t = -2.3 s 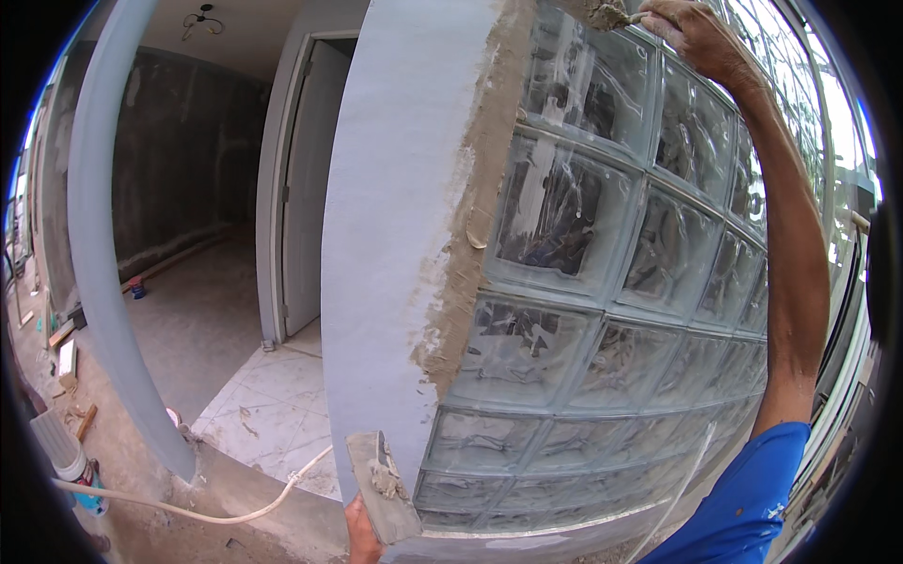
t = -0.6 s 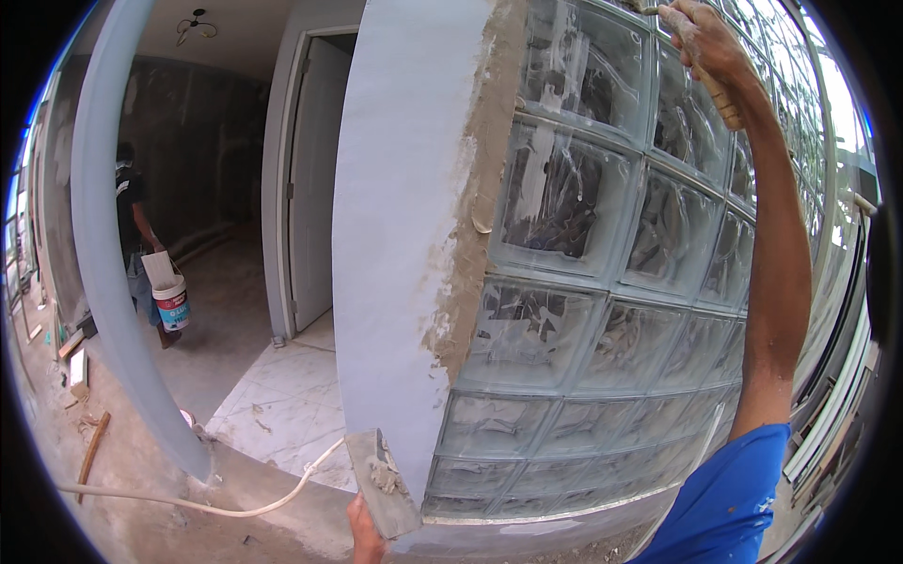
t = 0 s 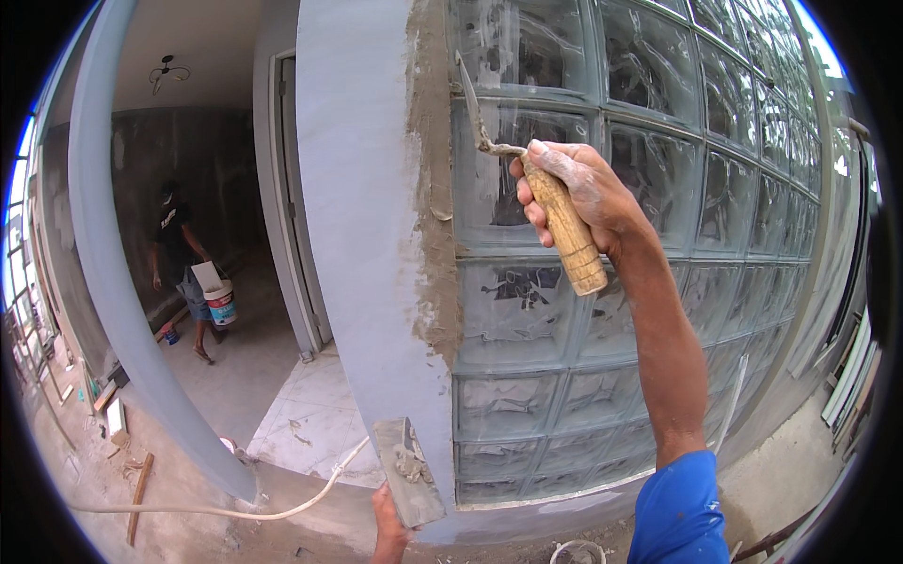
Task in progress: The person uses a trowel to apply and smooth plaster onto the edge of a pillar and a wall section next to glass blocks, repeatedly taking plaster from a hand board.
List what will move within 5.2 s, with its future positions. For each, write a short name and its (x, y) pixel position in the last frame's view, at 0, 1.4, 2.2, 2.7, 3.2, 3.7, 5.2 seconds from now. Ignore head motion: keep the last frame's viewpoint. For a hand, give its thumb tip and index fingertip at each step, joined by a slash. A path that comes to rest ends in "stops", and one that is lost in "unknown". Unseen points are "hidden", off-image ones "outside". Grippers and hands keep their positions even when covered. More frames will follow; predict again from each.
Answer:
pointed trowel with wooden handle: (516, 152) (521, 314) (515, 450) (523, 470) (552, 238) (490, 129) (501, 116)
rectangular plaster hand board: (408, 471) (398, 469) (390, 452) (369, 450) (346, 493) (344, 511) (341, 465)
left hand: (396, 483)/(409, 475) (384, 482)/(400, 476) (385, 471)/(386, 452) (361, 472)/(361, 460) (342, 505)/(355, 499) (343, 525)/(352, 516) (334, 474)/(347, 469)
right hand: (530, 146)/(518, 173) (527, 329)/(521, 340) (549, 437)/(537, 419) (542, 459)/(524, 446) (576, 257)/(547, 254) (486, 139)/(485, 154) (508, 125)/(515, 144)

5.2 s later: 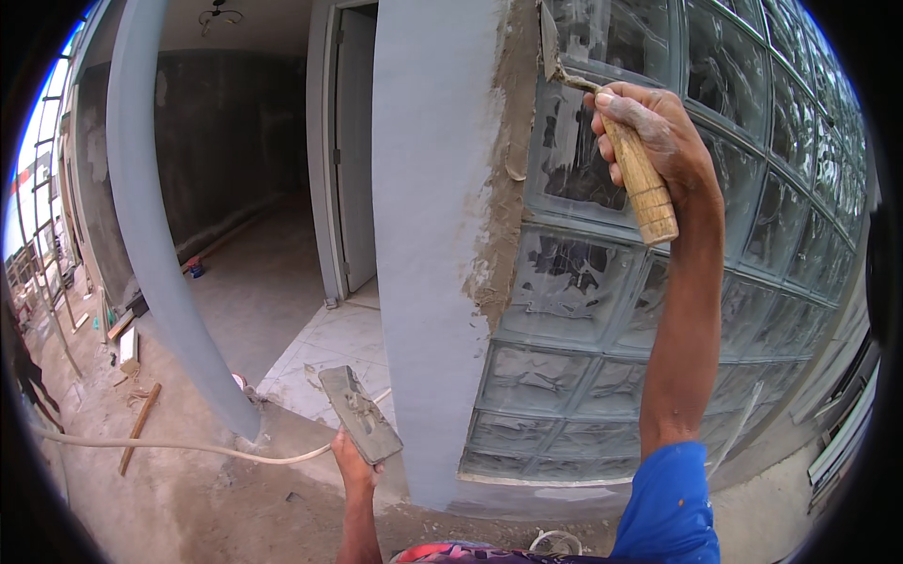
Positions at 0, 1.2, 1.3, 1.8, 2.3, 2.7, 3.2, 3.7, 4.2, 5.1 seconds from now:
pointed trowel with wooden handle: (591, 89) (593, 71) (590, 130) (637, 137) (613, 91) (513, 393) (493, 439) (467, 467) (447, 473) (588, 176)
rectangular plaster hand board: (360, 415) (363, 414) (364, 412) (359, 422) (376, 438) (398, 435) (367, 477) (342, 467) (336, 467) (338, 443)
left hand: (351, 423)/(365, 420) (355, 422)/(368, 418) (357, 420)/(369, 416) (354, 432)/(366, 428) (371, 450)/(383, 447) (382, 453)/(404, 445) (352, 501)/(382, 487) (339, 486)/(340, 469) (331, 489)/(333, 470) (334, 454)/(342, 445)
right hand: (597, 99)/(600, 118) (601, 80)/(602, 102) (596, 142)/(596, 165) (649, 164)/(644, 153) (647, 110)/(640, 91) (559, 394)/(545, 369) (528, 427)/(507, 414) (510, 441)/(492, 427) (488, 453)/(468, 439) (600, 197)/(584, 189)

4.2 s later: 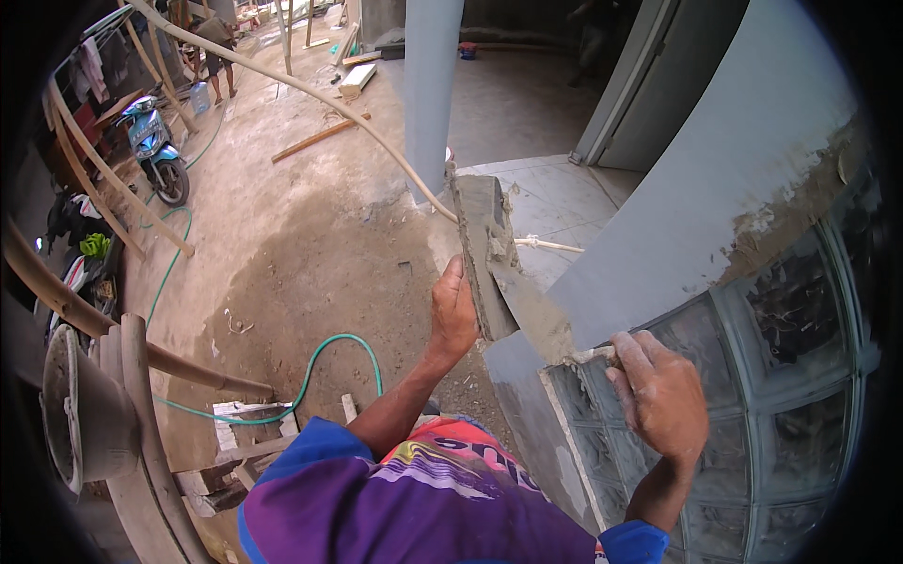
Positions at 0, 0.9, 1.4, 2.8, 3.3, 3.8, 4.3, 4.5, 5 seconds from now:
pointed trowel with wooden handle: (571, 352) hidden hidden hidden (867, 252) hidden hidden hidden hidden
rectangular plaster hand board: (488, 257) (510, 240) (529, 234) (543, 246) (548, 243) (538, 239) (541, 237) (537, 231) (552, 242)
left hand: (464, 268)/(482, 256) (498, 246)/(511, 246) (515, 238)/(526, 243) (528, 247)/(538, 253) (534, 246)/(543, 253) (526, 241)/(535, 245) (528, 241)/(537, 246) (526, 234)/(534, 238) (541, 243)/(549, 248)

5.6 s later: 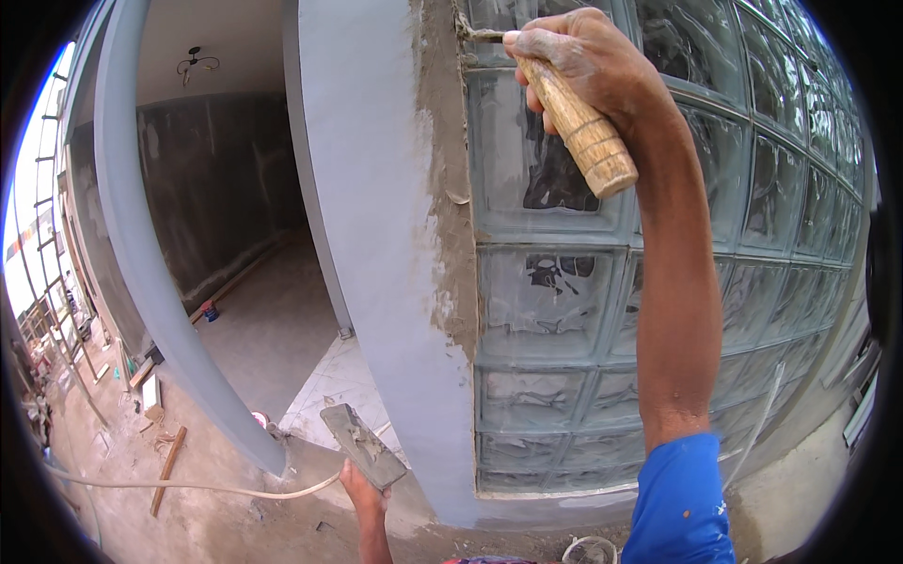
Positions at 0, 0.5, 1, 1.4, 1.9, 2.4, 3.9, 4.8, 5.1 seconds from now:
pointed trowel with wooden handle: (499, 37) (519, 215) (499, 412) (537, 453) (536, 464) (564, 376) (537, 282) (534, 338) (511, 270)
rectangular plaster hand board: (363, 446) (382, 443) (397, 439) (406, 443) (413, 438) (377, 448) (378, 450) (388, 445) (374, 451)
left hand: (356, 455)/(366, 452) (374, 451)/(385, 448) (382, 453)/(400, 446) (383, 459)/(415, 449) (395, 452)/(404, 436) (361, 457)/(379, 453) (364, 460)/(380, 459) (377, 453)/(390, 452) (362, 460)/(375, 457)
right hand: (509, 43)/(511, 68) (531, 233)/(531, 246) (534, 429)/(533, 400) (572, 452)/(563, 432) (578, 456)/(566, 433) (588, 400)/(573, 380) (553, 305)/(546, 296) (549, 354)/(548, 339) (529, 282)/(524, 273)

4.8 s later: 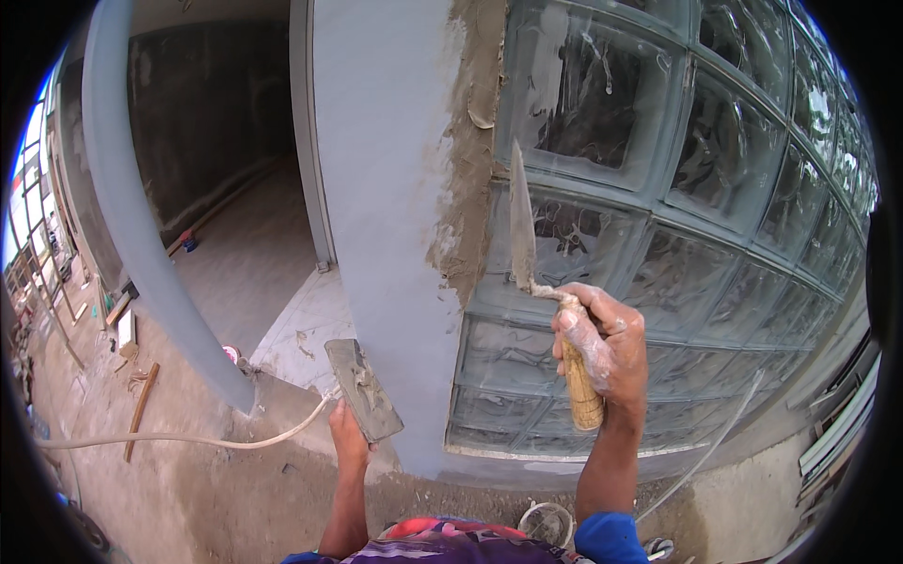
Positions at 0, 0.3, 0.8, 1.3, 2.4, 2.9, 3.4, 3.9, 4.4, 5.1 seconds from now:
pointed trowel with wooden handle: (543, 290) (530, 210) (535, 167) (523, 321) (481, 408) (558, 158) (542, 158) (559, 160) (565, 151) (512, 284)
rectangular plaster hand board: (364, 389) (348, 395) (351, 395) (358, 384) (299, 380) (317, 396) (304, 437) (305, 428) (305, 410) (324, 391)
left hand: (351, 397)/(365, 397) (335, 404)/(348, 402) (337, 404)/(351, 403) (344, 393)/(357, 390) (290, 391)/(304, 388) (308, 406)/(320, 401) (302, 452)/(310, 445) (301, 441)/(310, 438) (299, 422)/(310, 419) (316, 401)/(327, 399)
right hand: (558, 310)/(557, 294) (551, 227)/(543, 217) (549, 190)/(545, 189) (537, 345)/(537, 327) (506, 419)/(489, 396) (578, 183)/(555, 168) (561, 182)/(541, 171) (575, 187)/(555, 165) (588, 180)/(563, 164) (523, 312)/(520, 284)

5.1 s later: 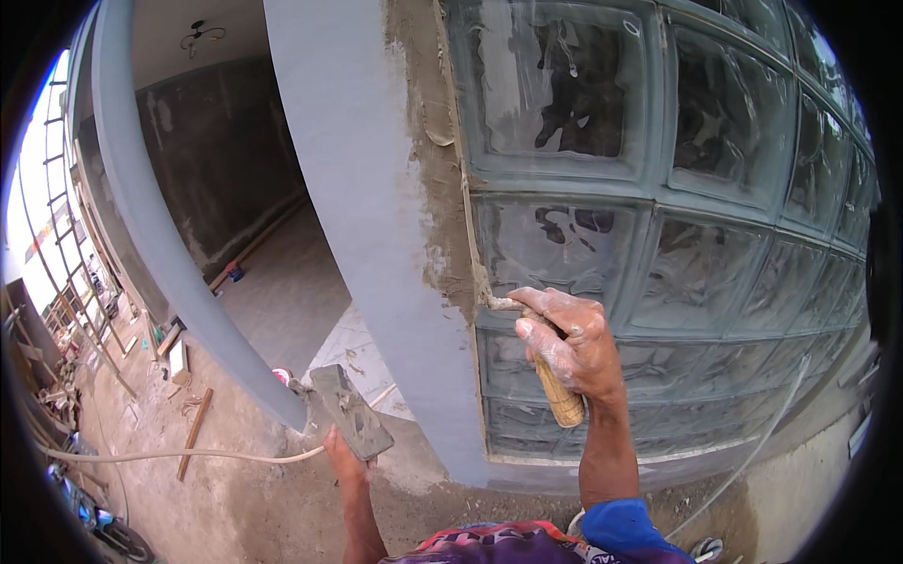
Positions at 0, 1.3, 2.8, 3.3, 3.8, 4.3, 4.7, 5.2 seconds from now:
pointed trowel with wooden handle: (505, 303) (511, 316) (503, 322) (545, 273) (534, 278) (519, 301) (523, 261) (509, 298)
rectangular plaster hand board: (351, 412) (363, 409) (366, 398) (369, 398) (374, 398) stops
left hand: (343, 421)/(355, 419) (354, 418)/(366, 416) (358, 406)/(371, 403) (359, 405)/(372, 403) (363, 406)/(376, 404) stops
right hand: (518, 331)/(514, 301) (522, 345)/(520, 317) (543, 353)/(533, 318) (577, 335)/(563, 293) (583, 328)/(559, 281) (573, 336)/(549, 299) (582, 288)/(559, 254) (574, 309)/(538, 283)

